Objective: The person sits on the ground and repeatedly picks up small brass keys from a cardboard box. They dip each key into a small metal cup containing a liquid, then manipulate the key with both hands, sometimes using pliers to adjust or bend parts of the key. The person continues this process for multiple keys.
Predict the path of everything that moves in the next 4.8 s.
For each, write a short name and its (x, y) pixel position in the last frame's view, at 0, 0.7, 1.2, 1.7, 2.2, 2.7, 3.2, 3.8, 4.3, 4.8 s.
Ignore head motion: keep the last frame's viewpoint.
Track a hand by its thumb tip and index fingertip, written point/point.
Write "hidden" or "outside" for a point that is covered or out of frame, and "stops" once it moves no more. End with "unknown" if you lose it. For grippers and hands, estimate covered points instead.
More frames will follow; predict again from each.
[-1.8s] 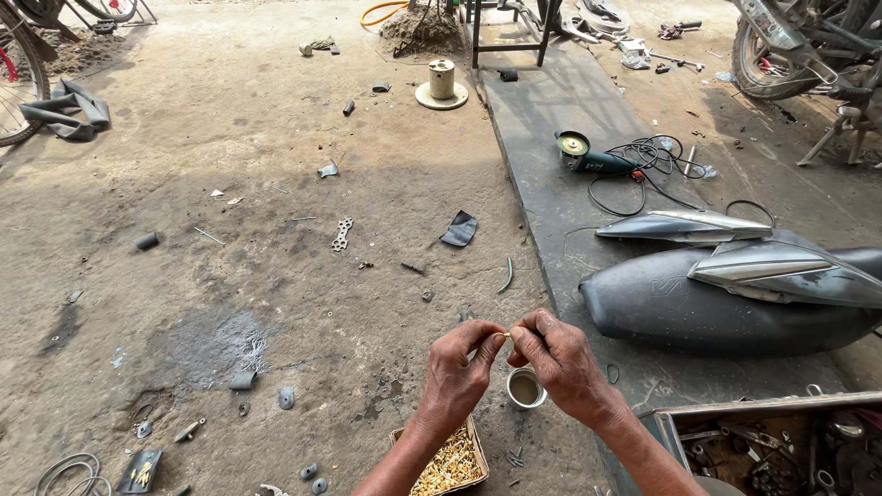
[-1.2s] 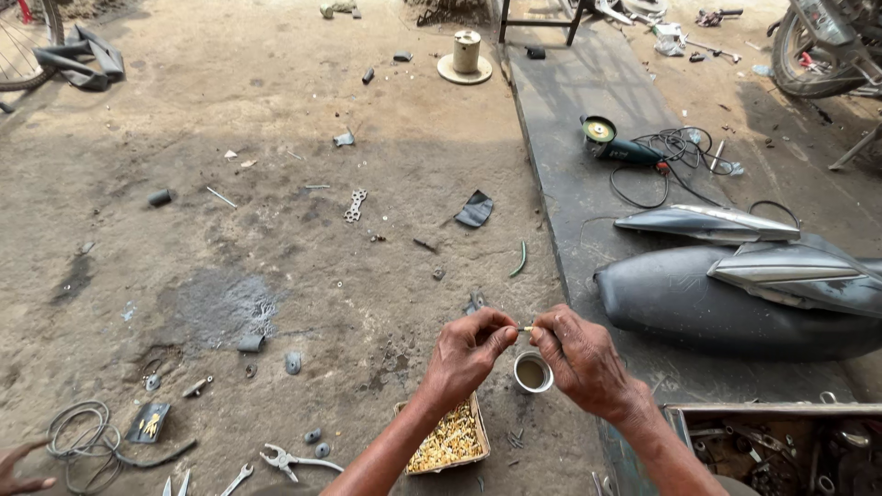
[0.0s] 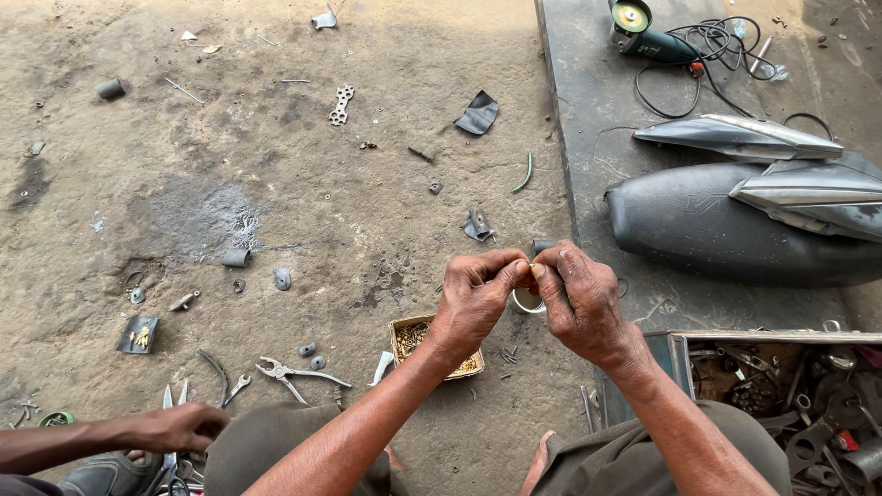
small brass key with dark sleeve: (531, 266) (548, 229) (544, 241) (538, 248) (535, 261) (531, 256) (553, 232) (551, 243) (549, 251) (550, 266)
left hand: (525, 264)/(536, 273) (513, 219)/(535, 224) (533, 250)/(533, 234) (523, 248)/(530, 246) (528, 260)/(537, 264) (529, 257)/(531, 264) (544, 253)/(547, 229) (538, 253)/(539, 236) (533, 254)/(539, 246) (540, 268)/(550, 265)
right hand: (539, 266)/(539, 266) (571, 230)/(561, 236) (565, 235)/(553, 246) (553, 246)/(552, 252) (546, 258)/(544, 264) (540, 255)/(535, 263) (573, 227)/(560, 245) (571, 233)/(559, 257) (564, 254)/(563, 255) (564, 269)/(562, 270)

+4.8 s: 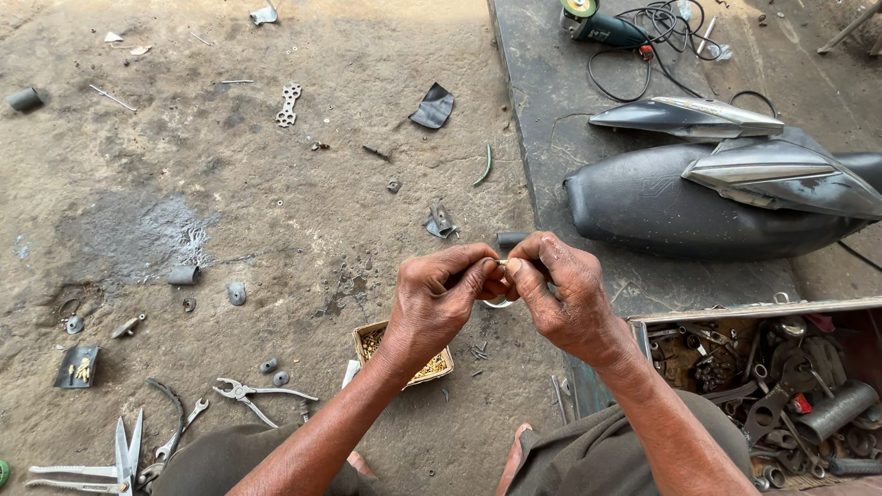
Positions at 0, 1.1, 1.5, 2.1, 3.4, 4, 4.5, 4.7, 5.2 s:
small brass key with dark sleeve: (502, 262) (487, 279) (502, 261) (501, 246) (495, 217) (509, 226) (524, 263) (530, 282) (523, 329)
left hand: (491, 265)/(502, 261) (493, 297)/(502, 285) (488, 268)/(500, 260) (492, 258)/(488, 239) (483, 224)/(490, 186) (499, 238)/(503, 206) (510, 270)/(513, 269) (519, 289)/(523, 288) (515, 338)/(519, 330)
right hand: (515, 265)/(514, 266) (499, 275)/(500, 280) (519, 261)/(513, 254) (518, 244)/(510, 245) (524, 244)/(516, 208) (533, 241)/(523, 213) (539, 267)/(545, 255) (542, 289)/(547, 275) (541, 339)/(537, 319)

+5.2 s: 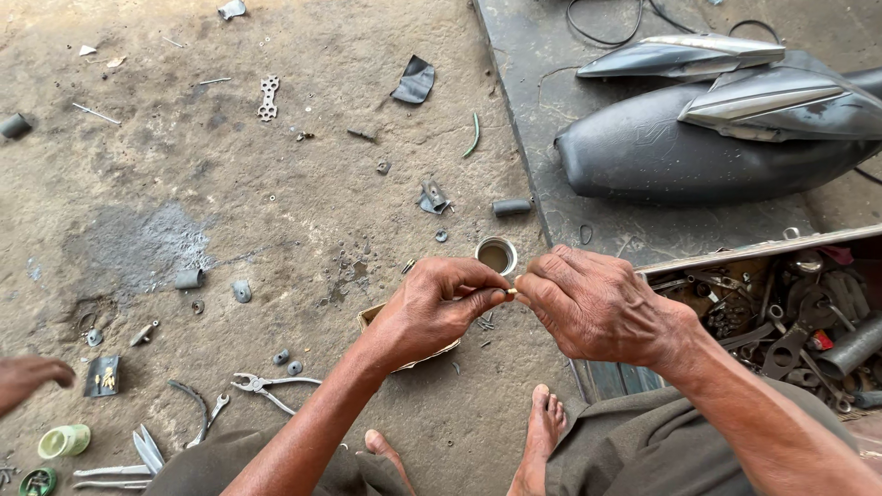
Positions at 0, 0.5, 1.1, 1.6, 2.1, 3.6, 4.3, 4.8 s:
small brass key with dark sleeve: (511, 291) (513, 319) (502, 302) (506, 278) (506, 272) (486, 217) (479, 211) (481, 219)
left hand: (505, 301)/(509, 293) (502, 334)/(510, 314) (488, 332)/(496, 298) (500, 292)/(499, 274) (498, 278)/(492, 262) (472, 230)/(478, 211) (465, 213)/(476, 210) (475, 224)/(482, 218)
right hand: (531, 299)/(522, 278) (537, 332)/(526, 316) (513, 303)/(511, 326) (512, 288)/(517, 268) (517, 279)/(519, 267) (510, 207)/(503, 227) (492, 206)/(493, 212) (485, 210)/(491, 219)

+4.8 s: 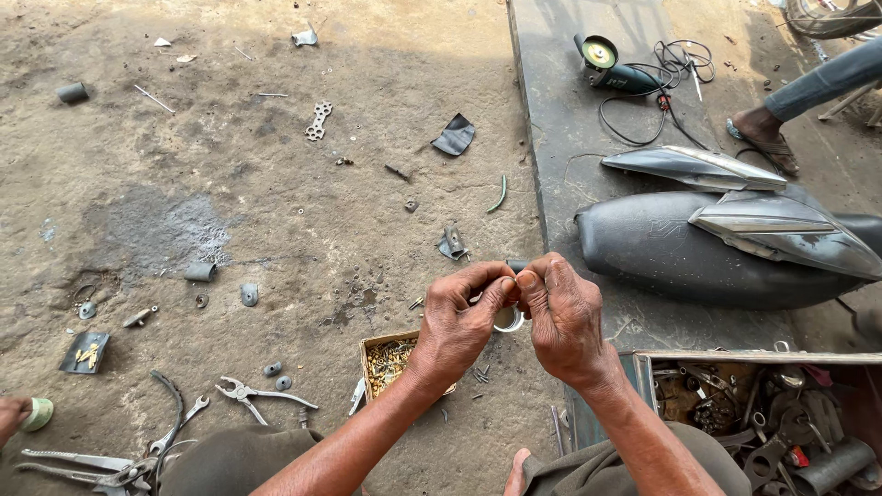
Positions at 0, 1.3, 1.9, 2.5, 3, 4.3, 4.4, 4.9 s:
small brass key with dark sleeve: (515, 280) (498, 240) (514, 253) (521, 268) (517, 281) (535, 311) (536, 317) (535, 343)
left hand: (509, 283)/(514, 279) (479, 236)/(479, 225) (495, 251)/(505, 250) (506, 264)/(514, 271) (505, 271)/(518, 285) (524, 313)/(525, 317) (523, 317)/(525, 315) (520, 350)/(521, 341)
right hand: (523, 274)/(525, 282) (507, 268)/(515, 244) (529, 261)/(526, 254) (532, 272)/(530, 267) (525, 282)/(527, 280) (542, 315)/(543, 305) (545, 323)/(543, 312) (545, 347)/(544, 347)

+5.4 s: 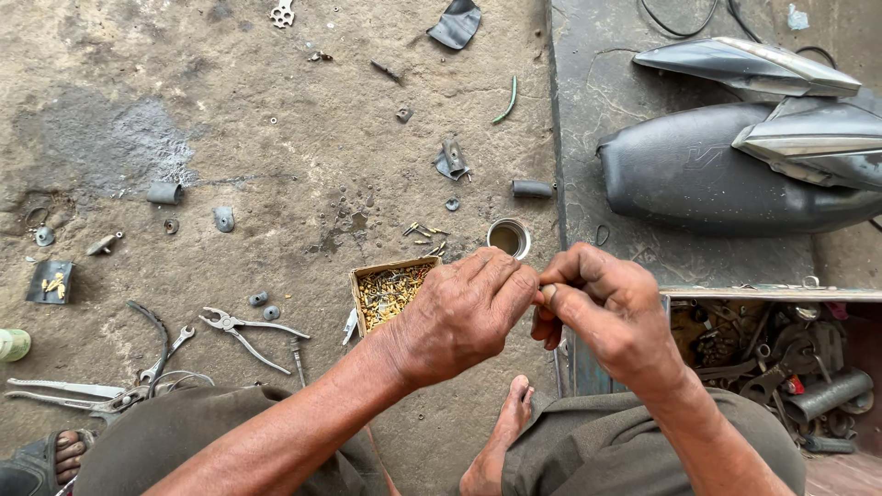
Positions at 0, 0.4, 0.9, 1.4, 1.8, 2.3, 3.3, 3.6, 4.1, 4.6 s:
small brass key with dark sleeve: (539, 288) (536, 241) (548, 242) (548, 243) (552, 239) (541, 244) (516, 217) (518, 241) (507, 242) (495, 249)
left hand: (522, 308)/(521, 287) (515, 251)/(530, 220) (511, 264)/(543, 230) (541, 253)/(539, 241) (537, 235)/(533, 237) (524, 248)/(537, 253) (504, 210)/(510, 220) (508, 234)/(514, 245) (503, 231)/(510, 249) (492, 245)/(505, 261)
right hand: (556, 293)/(545, 294) (557, 246)/(549, 252) (571, 242)/(559, 252) (566, 249)/(566, 246) (566, 253)/(570, 243) (547, 253)/(546, 253) (531, 230)/(541, 222) (521, 253)/(528, 243) (515, 248)/(518, 243) (503, 263)/(504, 256)

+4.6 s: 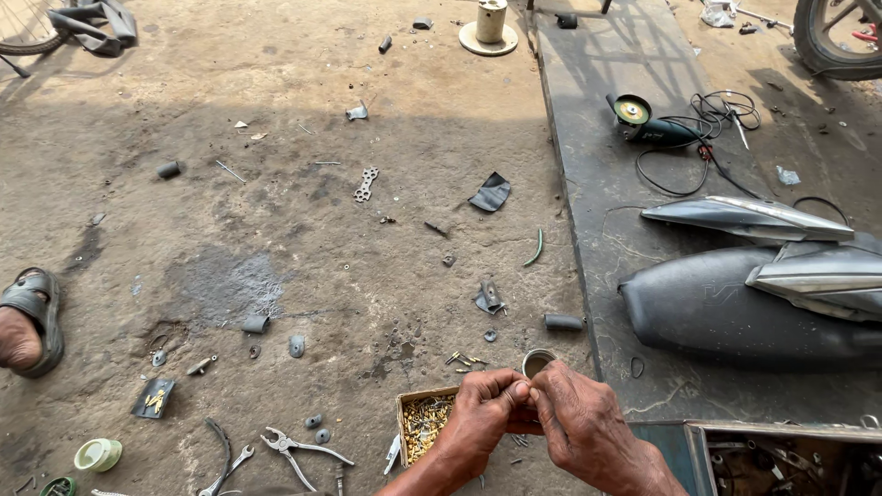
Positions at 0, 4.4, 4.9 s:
right hand: (536, 398)/(537, 390) outside outside

